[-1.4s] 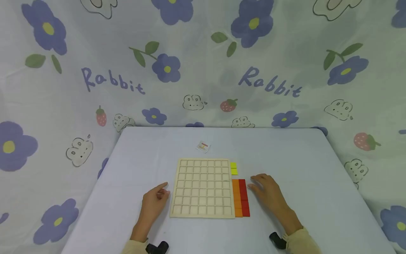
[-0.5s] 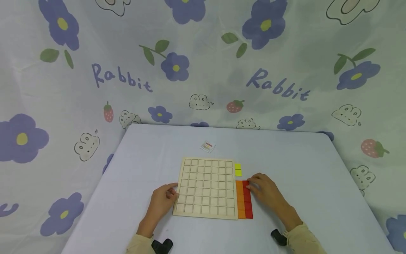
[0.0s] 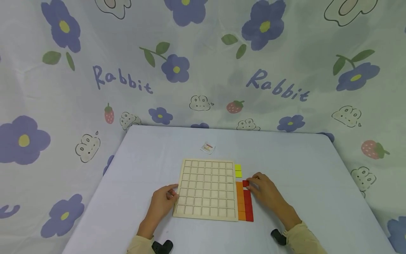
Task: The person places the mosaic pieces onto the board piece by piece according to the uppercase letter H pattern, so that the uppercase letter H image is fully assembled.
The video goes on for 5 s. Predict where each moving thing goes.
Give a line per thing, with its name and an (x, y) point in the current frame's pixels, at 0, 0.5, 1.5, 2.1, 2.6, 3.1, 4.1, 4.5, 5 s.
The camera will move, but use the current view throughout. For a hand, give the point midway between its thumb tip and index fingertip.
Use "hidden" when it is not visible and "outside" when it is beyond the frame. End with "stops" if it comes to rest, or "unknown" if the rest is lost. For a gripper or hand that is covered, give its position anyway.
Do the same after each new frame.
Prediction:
red square mosaic tile: (246, 183) (247, 182) (239, 174) (224, 168) (216, 168) (215, 170) stops
right hand: (245, 187) (246, 186) (237, 178) (223, 171) (214, 171) (212, 172) (211, 174) (213, 172) (231, 175)

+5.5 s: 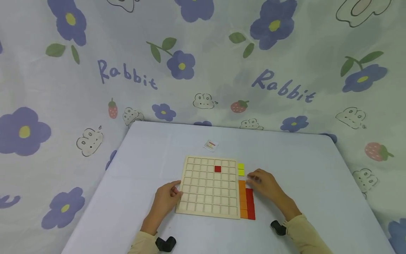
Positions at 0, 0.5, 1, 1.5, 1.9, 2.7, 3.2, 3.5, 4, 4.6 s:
red square mosaic tile: (249, 192) (249, 192) (249, 190) (251, 187) (251, 186) (251, 185) (250, 182) (248, 181) (244, 179) (234, 175)
right hand: (245, 181) (246, 190) (246, 191) (248, 190) (249, 189) (250, 188) (249, 186) (246, 185) (242, 183) (231, 178)

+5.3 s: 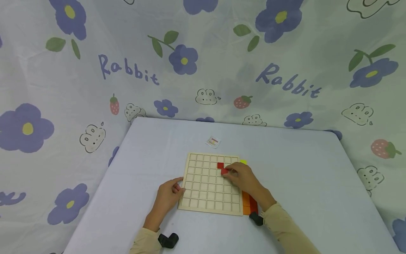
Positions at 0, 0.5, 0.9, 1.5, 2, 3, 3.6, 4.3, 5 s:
right hand: (221, 174) (218, 173) (216, 174) (216, 175) (218, 174) (252, 198) stops

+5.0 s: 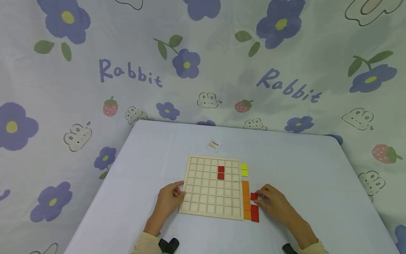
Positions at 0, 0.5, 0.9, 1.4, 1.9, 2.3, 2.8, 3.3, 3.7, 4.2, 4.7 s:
red square mosaic tile: (254, 196) (254, 195) (253, 192) (244, 186) (229, 185) (222, 183) stops
right hand: (253, 201) (253, 200) (251, 197) (241, 191) (226, 189) (219, 187) (217, 187) (217, 187) (217, 187) (218, 183) (233, 184)

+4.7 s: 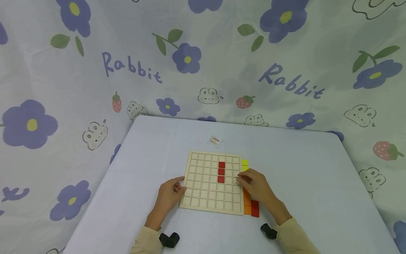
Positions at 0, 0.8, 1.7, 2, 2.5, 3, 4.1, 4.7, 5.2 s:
red square mosaic tile: (254, 204) (255, 204) (258, 196) (258, 196) (258, 194) (258, 191) (257, 189) (251, 187) (241, 185)
right hand: (234, 180) (252, 199) (254, 200) (256, 200) (257, 199) (257, 196) (255, 194) (249, 192) (237, 191)

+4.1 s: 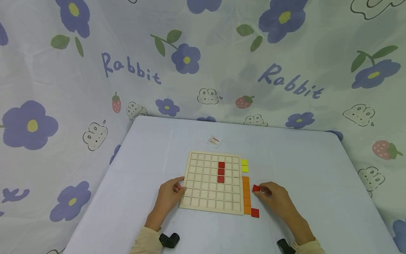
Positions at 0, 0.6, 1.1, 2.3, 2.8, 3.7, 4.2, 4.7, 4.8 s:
red square mosaic tile: (256, 188) (250, 186) (241, 185) (222, 186) stops
right hand: (255, 193) (248, 191) (237, 191) (219, 191) (218, 191) (217, 191) (218, 190) (221, 190) (224, 189)

